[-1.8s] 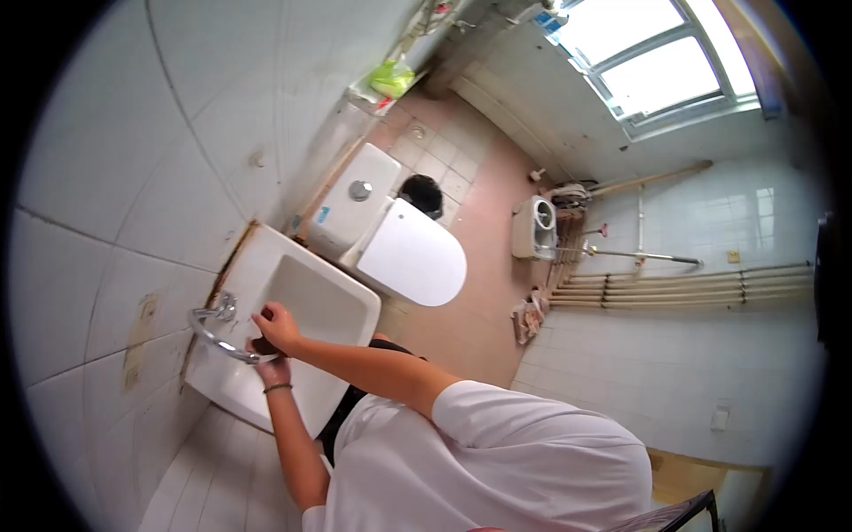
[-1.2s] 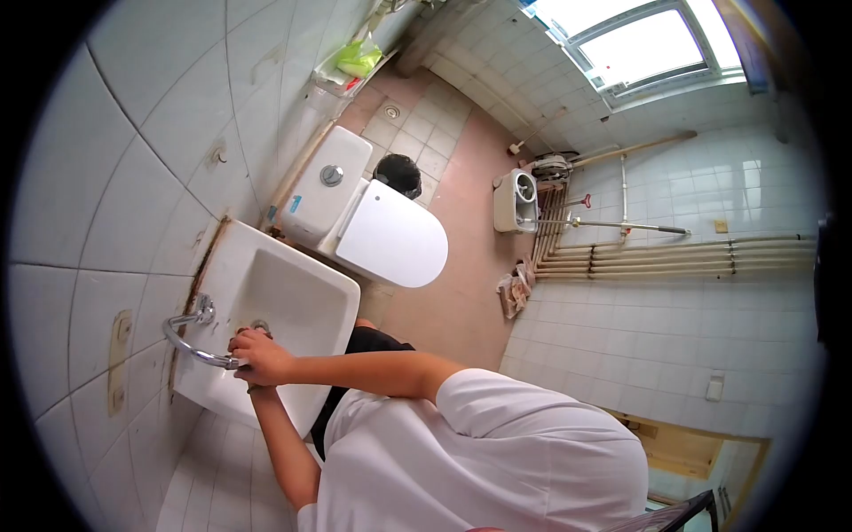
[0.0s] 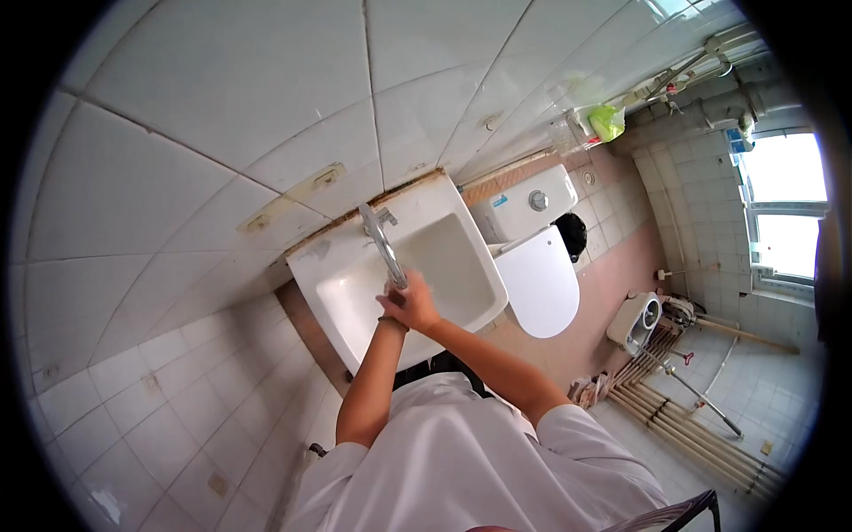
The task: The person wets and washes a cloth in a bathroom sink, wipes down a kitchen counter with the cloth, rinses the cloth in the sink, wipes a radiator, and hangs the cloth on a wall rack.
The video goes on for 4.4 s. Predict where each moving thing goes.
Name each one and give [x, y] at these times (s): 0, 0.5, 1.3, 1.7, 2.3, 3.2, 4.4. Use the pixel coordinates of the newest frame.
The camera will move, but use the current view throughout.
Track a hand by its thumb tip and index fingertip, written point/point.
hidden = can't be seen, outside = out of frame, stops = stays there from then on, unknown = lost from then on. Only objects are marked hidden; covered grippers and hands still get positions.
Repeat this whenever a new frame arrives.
dark brown cloth: [405, 272] [401, 272] [414, 292] [412, 277] [398, 288] [401, 314] [442, 300]
left hand: [396, 273]/[408, 275] [384, 259]/[399, 259] [396, 274]/[403, 274] [408, 300]/[405, 300] [392, 309]/[383, 309] [361, 322]/[379, 313] [455, 318]/[439, 318]
right hand: [383, 295]/[393, 289] [396, 269]/[399, 259] [411, 259]/[413, 262] [392, 241]/[396, 230] [401, 255]/[399, 245] [417, 304]/[395, 291] [445, 297]/[434, 293]

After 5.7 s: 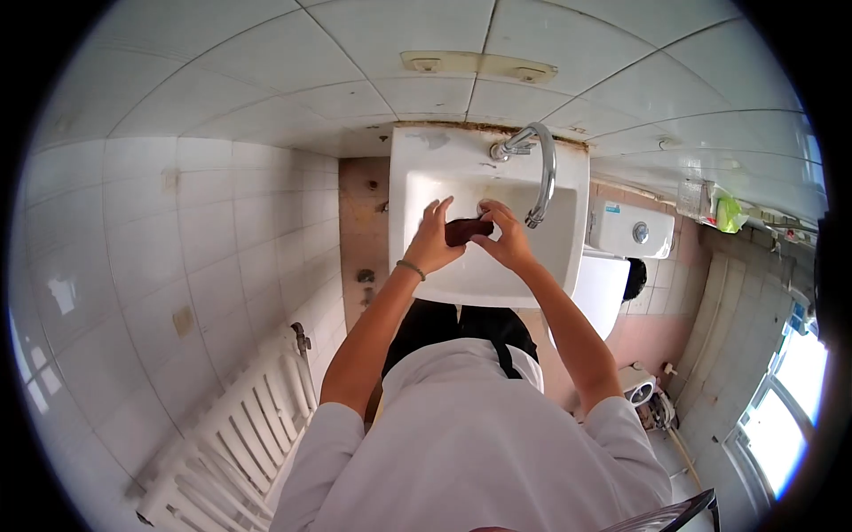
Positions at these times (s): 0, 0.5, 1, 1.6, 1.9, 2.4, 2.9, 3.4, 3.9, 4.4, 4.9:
dark brown cloth: [467, 230] [481, 166] [489, 172] [442, 147] [407, 152] [402, 264] [395, 221] [393, 183] [386, 202] [469, 286] [458, 288]
left hand: [457, 238]/[451, 197] [468, 176]/[462, 147] [412, 209]/[416, 195] [378, 236]/[379, 228] [377, 249]/[380, 242] [365, 281]/[367, 272] [389, 349]/[388, 342] [393, 343]/[393, 336] [371, 342]/[372, 335] [391, 325]/[393, 317] [421, 316]/[425, 309]
right hand: [476, 236]/[482, 215] [499, 182]/[507, 171] [495, 188]/[500, 170] [428, 159]/[425, 144] [401, 161]/[406, 147] [393, 294]/[392, 283] [386, 254]/[390, 242] [383, 201]/[392, 185] [378, 235]/[380, 222] [464, 302]/[467, 292] [455, 312]/[458, 297]

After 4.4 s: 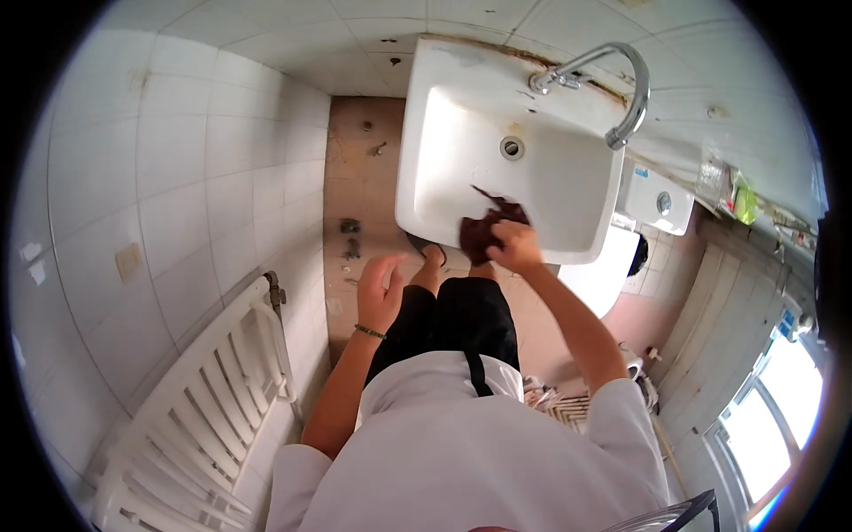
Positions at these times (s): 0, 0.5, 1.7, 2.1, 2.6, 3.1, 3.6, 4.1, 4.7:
dark brown cloth: [491, 230] [477, 231] [611, 150] [590, 224] [594, 201] [599, 192] [582, 197] [573, 219] [579, 200]
left hand: [397, 269]/[401, 258] [438, 259]/[444, 250] [524, 275]/[528, 267] [526, 272]/[529, 264] [528, 274]/[531, 266] [521, 282]/[524, 274] [492, 295]/[495, 286] [483, 306]/[486, 297] [447, 326]/[449, 316]
right hand: [484, 249]/[490, 237] [472, 261]/[477, 243] [603, 170]/[613, 162] [590, 228]/[599, 222] [593, 224]/[601, 217] [586, 223]/[587, 221] [584, 203]/[584, 202] [584, 221]/[584, 221] [586, 200]/[587, 201]

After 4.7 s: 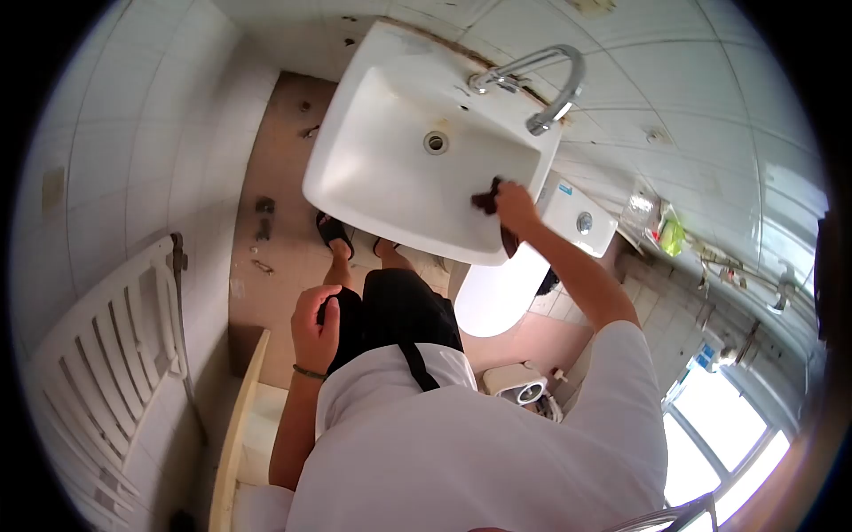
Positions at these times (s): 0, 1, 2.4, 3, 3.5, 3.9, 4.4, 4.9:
dark brown cloth: [495, 203] [478, 228] [449, 215] [368, 191] [368, 191] [373, 176] [379, 123] [463, 186]
left hand: [334, 299]/[337, 290] [386, 239]/[390, 230] [324, 149]/[311, 129] [330, 149]/[321, 127] stops
right hand: [502, 205]/[503, 205] [475, 242]/[479, 242] [429, 231]/[430, 218] [346, 197]/[351, 186] [345, 193]/[351, 184] [349, 173]/[358, 167] [366, 121]/[377, 114] [448, 191]/[452, 181]

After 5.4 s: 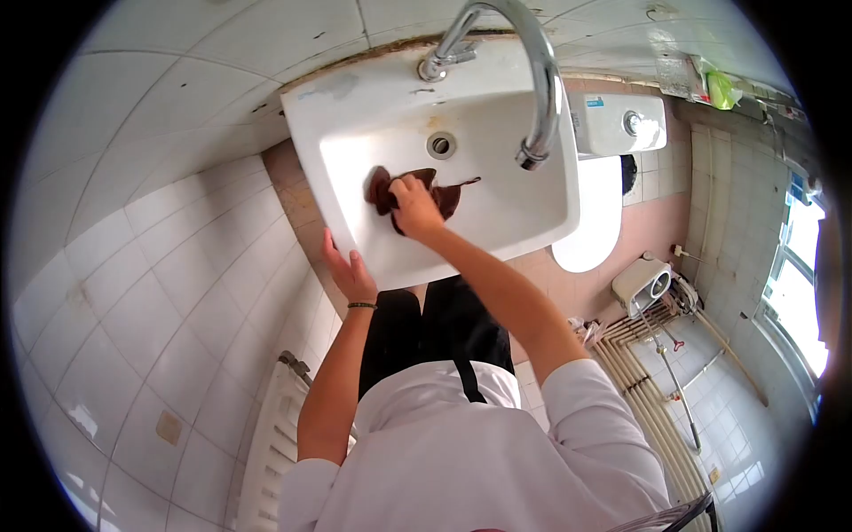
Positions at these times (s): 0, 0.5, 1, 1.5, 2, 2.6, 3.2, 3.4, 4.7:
dark brown cloth: [407, 194] [534, 205] [451, 223] [487, 194] [494, 173] [500, 172] [484, 179] [492, 167] [465, 164]
chrome faucet handle: [462, 55] [462, 55] [462, 55] [473, 59] [483, 65] hidden hidden hidden [471, 57]
left hand: [353, 249]/[327, 229] [356, 248]/[326, 229] [386, 242]/[360, 228] [465, 149]/[490, 135] [471, 125]/[497, 124] [475, 124]/[494, 135] [472, 131]/[493, 143] [482, 130]/[504, 139] [442, 113]/[475, 127]
right hand: [406, 200]/[401, 188] [519, 224]/[518, 209] [431, 203]/[429, 199] [507, 164]/[506, 131] [492, 74]/[488, 58] [524, 173]/[524, 147] [466, 188]/[487, 169] [478, 166]/[495, 144] [487, 170]/[495, 158]

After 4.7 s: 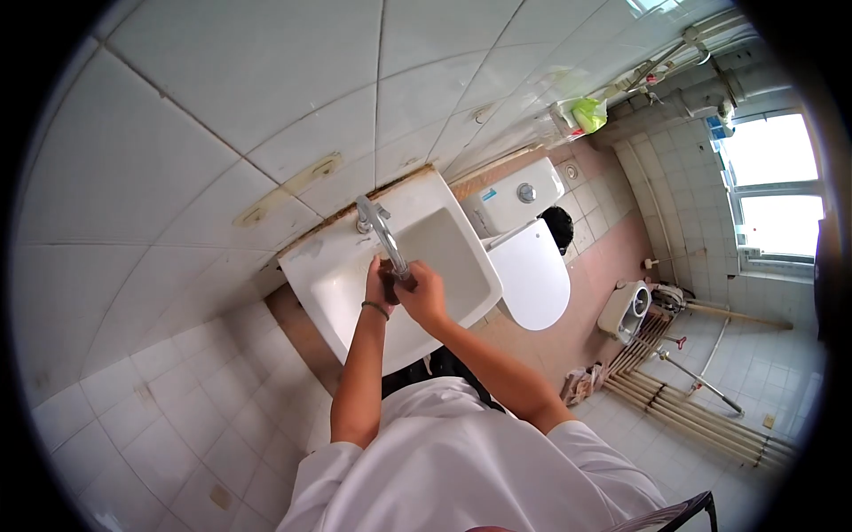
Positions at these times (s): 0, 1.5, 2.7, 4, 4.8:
dark brown cloth: [391, 282] hidden hidden [397, 276] [389, 262]
left hand: [375, 254]/[396, 256] [405, 257]/[419, 254] [404, 261]/[416, 266] [384, 265]/[405, 265] [401, 286]/[387, 279]
right hand: [397, 283]/[400, 274] [393, 266]/[400, 262] [386, 275]/[393, 279] [384, 280]/[392, 278] [378, 229]/[380, 228]

